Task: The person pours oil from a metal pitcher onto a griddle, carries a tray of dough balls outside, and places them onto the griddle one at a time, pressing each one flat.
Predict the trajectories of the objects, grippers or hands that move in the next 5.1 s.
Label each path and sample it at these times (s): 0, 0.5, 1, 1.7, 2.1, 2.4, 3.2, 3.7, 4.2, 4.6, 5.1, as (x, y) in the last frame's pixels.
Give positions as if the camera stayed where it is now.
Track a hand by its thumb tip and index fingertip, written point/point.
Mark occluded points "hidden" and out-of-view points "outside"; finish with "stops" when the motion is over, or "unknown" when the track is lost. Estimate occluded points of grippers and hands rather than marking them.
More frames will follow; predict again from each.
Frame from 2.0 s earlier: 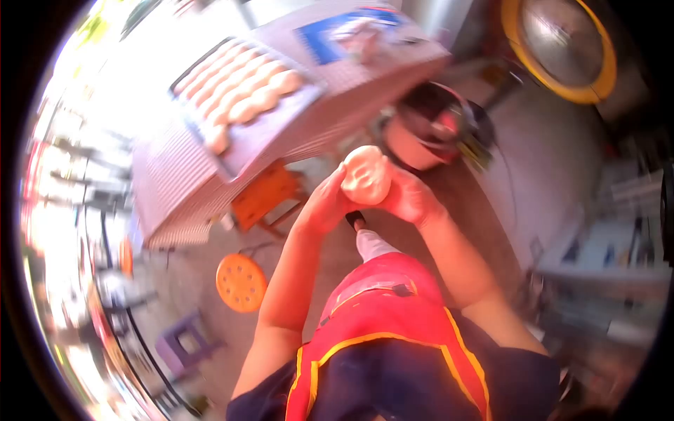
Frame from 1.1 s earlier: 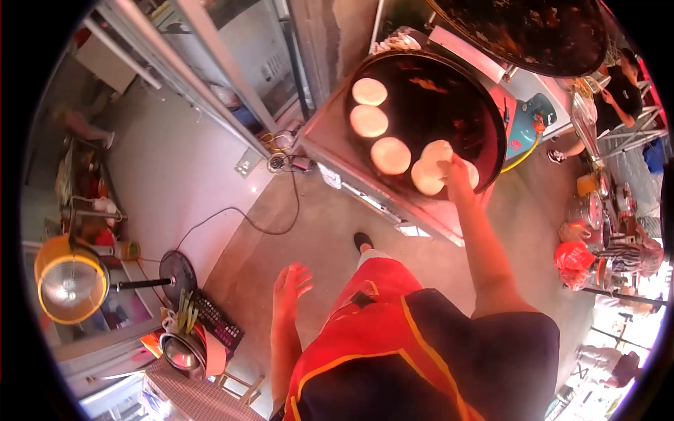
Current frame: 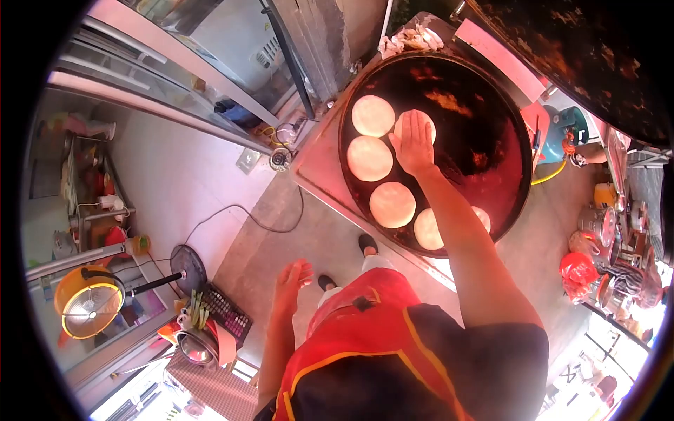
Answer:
white dough ball: (415, 128) (415, 129) (412, 100) (397, 83) stops
white dough ball: outside outside outside outside outside outside outside outside outside outside (286, 396)
left hand: (296, 263)/(303, 261) (293, 263)/(301, 260) (291, 266)/(299, 266) (275, 329)/(284, 325) outside outside outside outside outside outside (261, 405)/(278, 397)
right hand: (392, 135)/(408, 114) (398, 134)/(417, 112) (392, 116)/(405, 94) (277, 294)/(266, 283) outside outside outside outside outside outside (285, 389)/(281, 383)

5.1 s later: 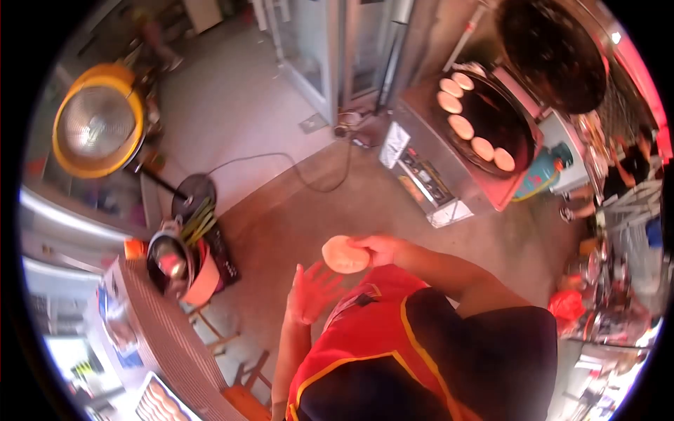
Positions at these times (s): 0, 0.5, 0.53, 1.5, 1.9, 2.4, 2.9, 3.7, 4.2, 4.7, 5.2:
white dough ball: (345, 254) (506, 142) (510, 141) (508, 136) (508, 141) (509, 143) (514, 146) (517, 156) stops
left hand: (296, 266)/(326, 262) (403, 151)/(413, 161) (405, 148)/(415, 158) (428, 129)/(434, 141) (430, 129)/(434, 141) (428, 131)/(432, 143) (432, 130)/(435, 142) (385, 153)/(392, 165) (282, 315)/(294, 308) outside outside
right hand: (350, 239)/(337, 244) (511, 137)/(509, 138) (514, 135)/(513, 136) (502, 136)/(509, 127) (503, 139)/(510, 133) (504, 138)/(514, 135) (505, 143)/(513, 139) (475, 146)/(478, 135) (307, 313)/(292, 297) (174, 415)/(174, 412) (177, 417)/(180, 414)

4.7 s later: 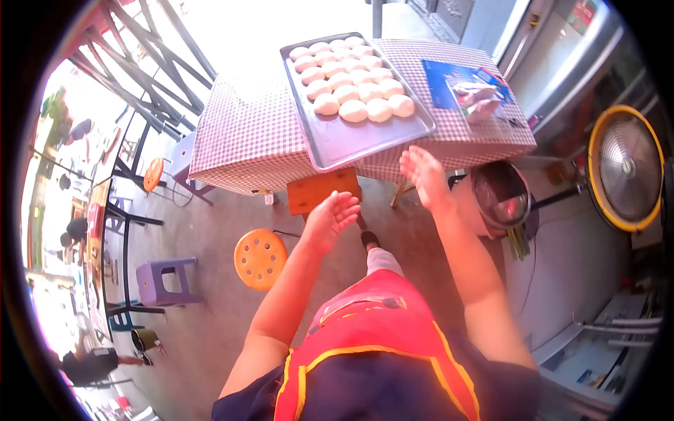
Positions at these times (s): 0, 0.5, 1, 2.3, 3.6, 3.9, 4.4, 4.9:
white dough ball: (353, 111) (353, 111) (354, 101) (497, 299) outside outside stops
left hand: (335, 193)/(350, 196) (334, 112)/(336, 117) (347, 94)/(352, 100) (482, 276)/(493, 285) outside stops
right hand: (413, 155)/(410, 151) (363, 109)/(362, 114) (368, 102)/(359, 105) (486, 308)/(491, 295) outside outside stops

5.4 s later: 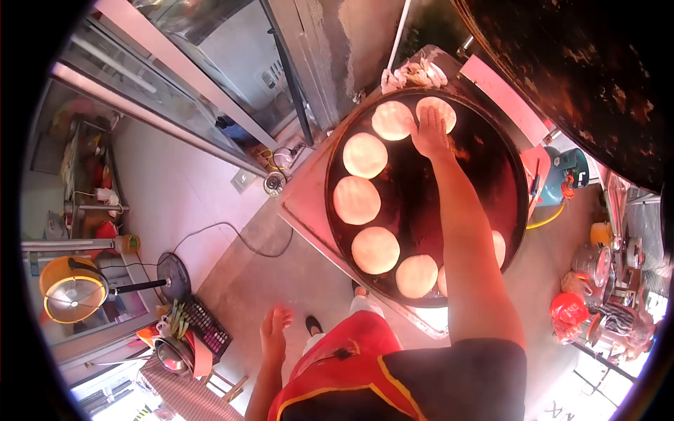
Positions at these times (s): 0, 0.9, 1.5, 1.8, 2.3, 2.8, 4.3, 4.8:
white dough ball: outside outside outside outside outside outside (433, 296) (468, 206)
left hand: (276, 311)/(285, 307) outside/(233, 420) outside outside outside outside (263, 370)/(259, 363) (279, 342)/(276, 333)
right hand: (406, 121)/(426, 107) (246, 418)/(234, 412) outside outside outside outside (438, 299)/(434, 287) (468, 213)/(476, 199)

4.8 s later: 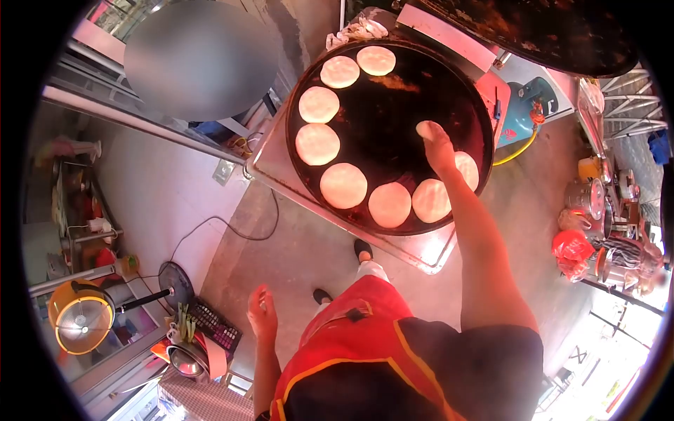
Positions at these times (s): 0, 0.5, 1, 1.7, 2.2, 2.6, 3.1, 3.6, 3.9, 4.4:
white dough ball: (427, 131) (423, 136) (429, 136) (449, 128) (468, 133) stops
left hand: (267, 295)/(263, 287) (277, 282)/(272, 273) (282, 280)/(279, 271) (288, 278)/(285, 270) (290, 295)/(287, 287) (263, 365)/(260, 360) outside outside outside outside
right hand: (427, 136)/(431, 122) (415, 129)/(428, 113) (406, 144)/(414, 123) (430, 134)/(444, 117) (417, 148)/(429, 129) (289, 343)/(276, 330) outside outside outside outside

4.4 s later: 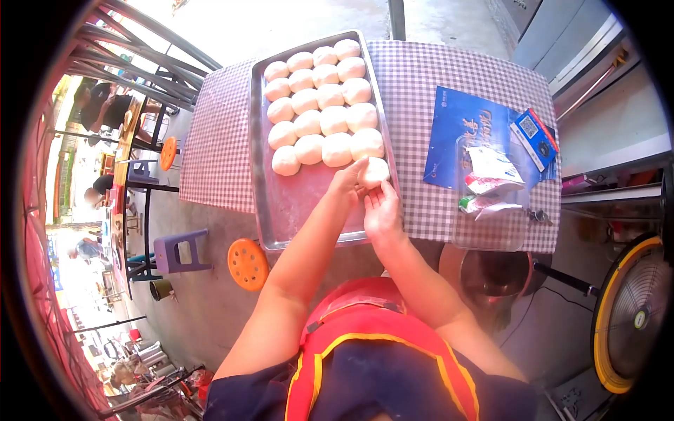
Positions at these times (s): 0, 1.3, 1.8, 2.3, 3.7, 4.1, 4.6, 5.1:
white dough ball: (373, 173) outside outside outside outside outside outside outside
left hand: (368, 155)/(372, 161) (406, 420)/(413, 420) (396, 420)/(397, 419) outside outside outside outside outside
right hand: (386, 180)/(379, 176) outside outside outside outside outside outside outside

